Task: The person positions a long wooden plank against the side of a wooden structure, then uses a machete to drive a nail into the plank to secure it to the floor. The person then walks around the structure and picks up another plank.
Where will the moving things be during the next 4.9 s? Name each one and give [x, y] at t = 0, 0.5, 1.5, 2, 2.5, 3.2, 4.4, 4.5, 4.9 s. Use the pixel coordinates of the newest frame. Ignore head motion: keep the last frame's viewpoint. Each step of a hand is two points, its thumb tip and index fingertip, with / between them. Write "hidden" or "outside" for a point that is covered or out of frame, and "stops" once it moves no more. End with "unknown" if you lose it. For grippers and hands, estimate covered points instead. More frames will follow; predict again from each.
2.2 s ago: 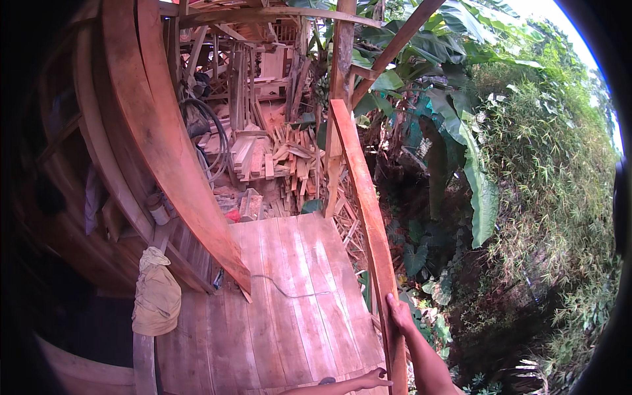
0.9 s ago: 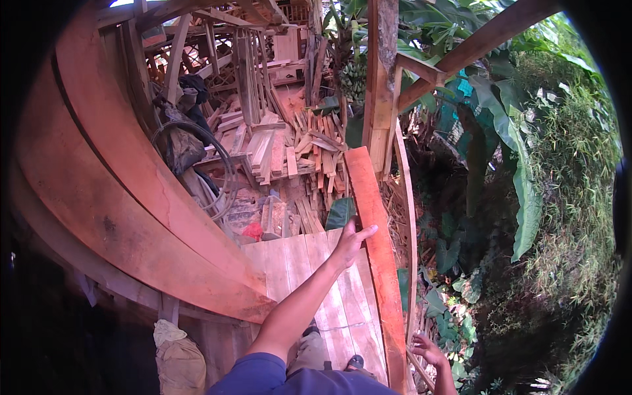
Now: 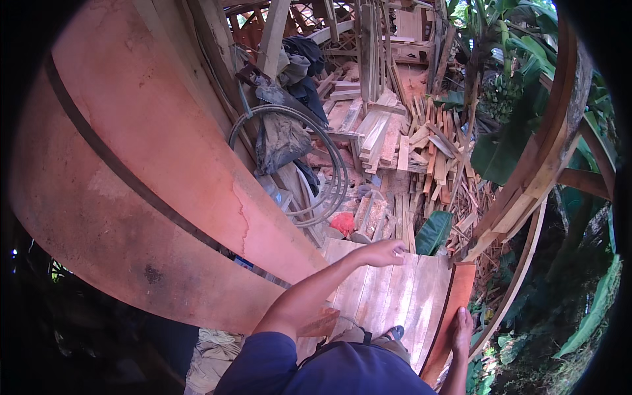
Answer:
long reddish wooden plank: [441, 346] [442, 343] [437, 336] [449, 362] [456, 374] [455, 375] [447, 375] [449, 372] [455, 355]
hand saw with dark handle: [272, 94] [272, 94] [289, 91] [324, 104] [365, 112] [446, 225] [451, 281] [446, 283] [447, 269]
left hand: [402, 260]/[401, 247] [249, 75]/[236, 72] [255, 50]/[247, 50] [320, 54]/[316, 50] [373, 59]/[373, 56] [460, 193]/[464, 199] [483, 260]/[481, 268] [480, 263]/[478, 270] [477, 271]/[477, 279]
right hand: [462, 308]/[457, 318] [460, 308]/[455, 319] [450, 307]/[444, 314] [466, 299]/[463, 309] [485, 305]/[480, 313] [484, 304]/[471, 318] [444, 261]/[455, 269] [445, 258]/[454, 269] [453, 261]/[461, 277]

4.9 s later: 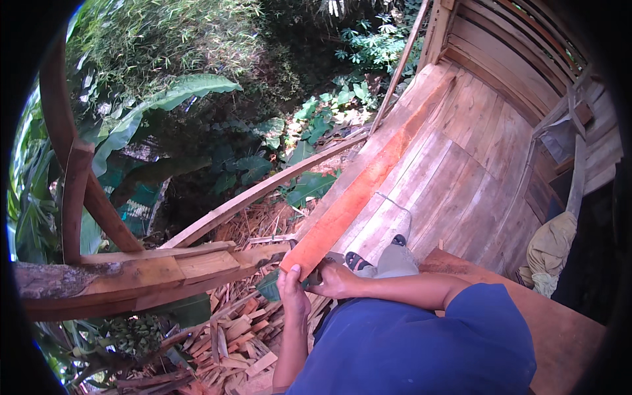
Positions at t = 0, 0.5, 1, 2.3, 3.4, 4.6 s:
long reddish wooden plank: [365, 186] [362, 185] [366, 179] [387, 147] [380, 110] [430, 138]
hand saw with dark handle: [314, 276] [292, 243] [320, 268] [428, 184] [455, 214] [460, 74]
left hand: [295, 265]/[297, 253] [297, 264]/[292, 249] [252, 283]/[290, 256] [270, 270]/[273, 262] [281, 203]/[233, 175] [302, 216]/[287, 221]
right hand: [310, 288]/[309, 263] [307, 281]/[303, 264] [318, 272]/[313, 262] [437, 201]/[439, 202] [471, 203]/[471, 206] [474, 101]/[474, 98]

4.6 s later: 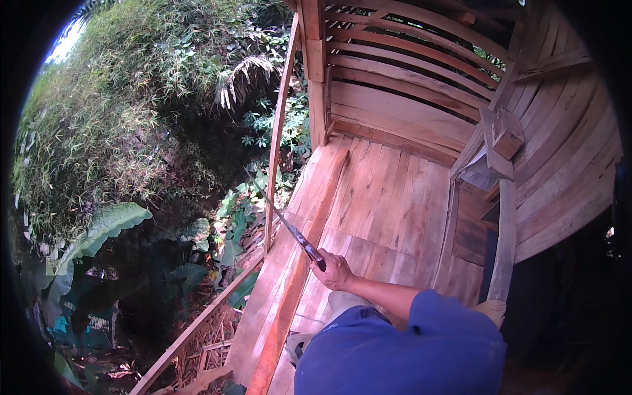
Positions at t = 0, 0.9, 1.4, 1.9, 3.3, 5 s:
long reddish wooden plank: [294, 288] [294, 390] outside outside [306, 385] [309, 384]
hand saw with dark handle: [293, 231] [245, 329] [226, 369] [230, 375] outside outside
right hand: [313, 265]/[316, 257] [271, 312]/[263, 311] [235, 345]/[231, 345] [228, 353]/[222, 352] outside outside

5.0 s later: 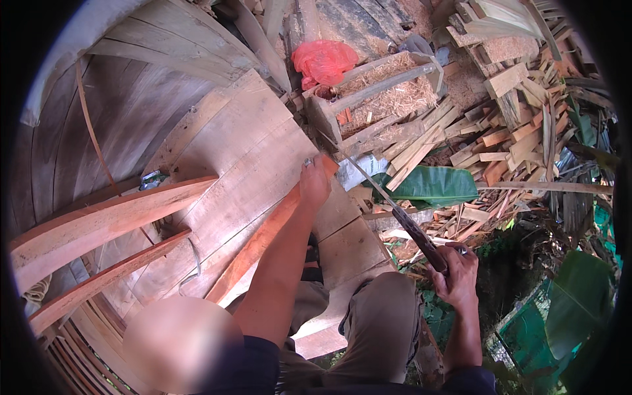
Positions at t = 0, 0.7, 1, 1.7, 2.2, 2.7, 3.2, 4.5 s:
long reddish wooden plank: [252, 251] [254, 246] [256, 246] [258, 257] [241, 279] [242, 278] [230, 278] [241, 263]
hand saw with dark handle: [390, 202] [396, 193] [385, 186] [427, 187] [347, 166] [350, 163] [365, 163] [400, 183]
left hand: [326, 179]/[320, 157] [254, 275]/[235, 251] [248, 264]/[239, 250] [246, 277]/[238, 262] [249, 275]/[242, 263] [254, 274]/[247, 259] [251, 268]/[243, 252] [252, 260]/[249, 247]
right hand: [431, 264]/[440, 252] [433, 234]/[439, 222] [421, 217]/[430, 210] [481, 203]/[466, 159] [374, 176]/[345, 159] [368, 173]/[343, 154] [381, 173]/[356, 151] [413, 188]/[395, 161]

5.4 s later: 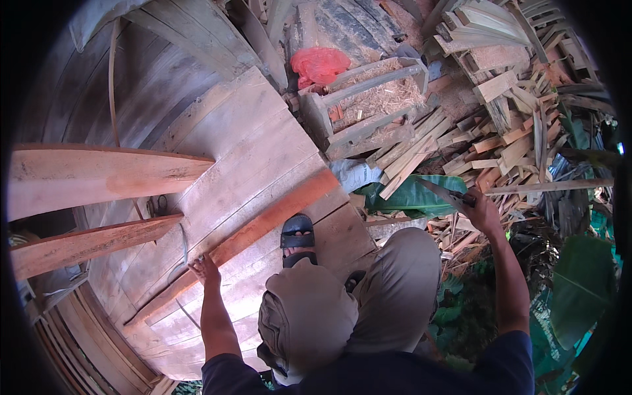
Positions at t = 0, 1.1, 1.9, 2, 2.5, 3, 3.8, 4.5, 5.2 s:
long reddish wooden plank: [237, 243] [245, 232] [238, 238] [238, 238] [237, 240] [240, 236] [237, 236] [236, 236] [233, 240]
hand saw with dark handle: [444, 194] [403, 200] [402, 202] [403, 212] [378, 210] [379, 221] [376, 221] [383, 223] [381, 223]
left hand: [211, 270]/[203, 253] [256, 238]/[249, 220] [267, 170]/[266, 151] [291, 152]/[287, 141] [324, 168]/[321, 170] stops
right hand: [463, 206]/[467, 196] [428, 220]/[433, 210] [410, 229]/[421, 232] [415, 243]/[426, 248] [422, 274]/[428, 275] [417, 286]/[424, 284] [417, 290]/[423, 290] [428, 282]/[435, 286] [426, 291]/[432, 294]

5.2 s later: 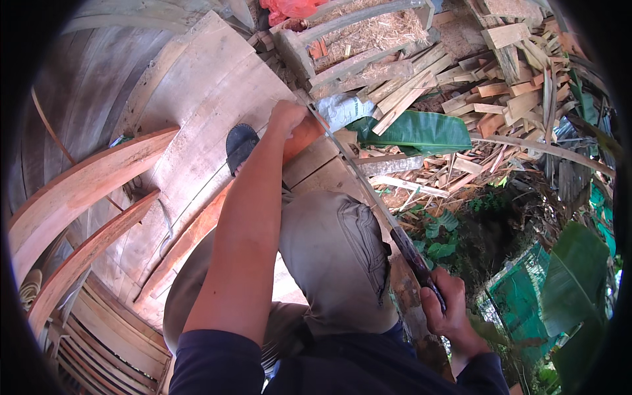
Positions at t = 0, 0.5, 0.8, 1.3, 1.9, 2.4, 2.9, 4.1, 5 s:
hand saw with dark handle: [377, 200] [395, 200] [357, 151] [351, 158] [364, 177] [360, 174] [373, 188] [364, 182] [342, 147]
right hand: [424, 290]/[430, 290] [433, 276]/[439, 278] [404, 222]/[412, 229] [393, 226]/[402, 232] [407, 247]/[412, 251] [402, 243]/[409, 247] [418, 256]/[424, 259] [408, 249]/[416, 255] [381, 199]/[390, 208]

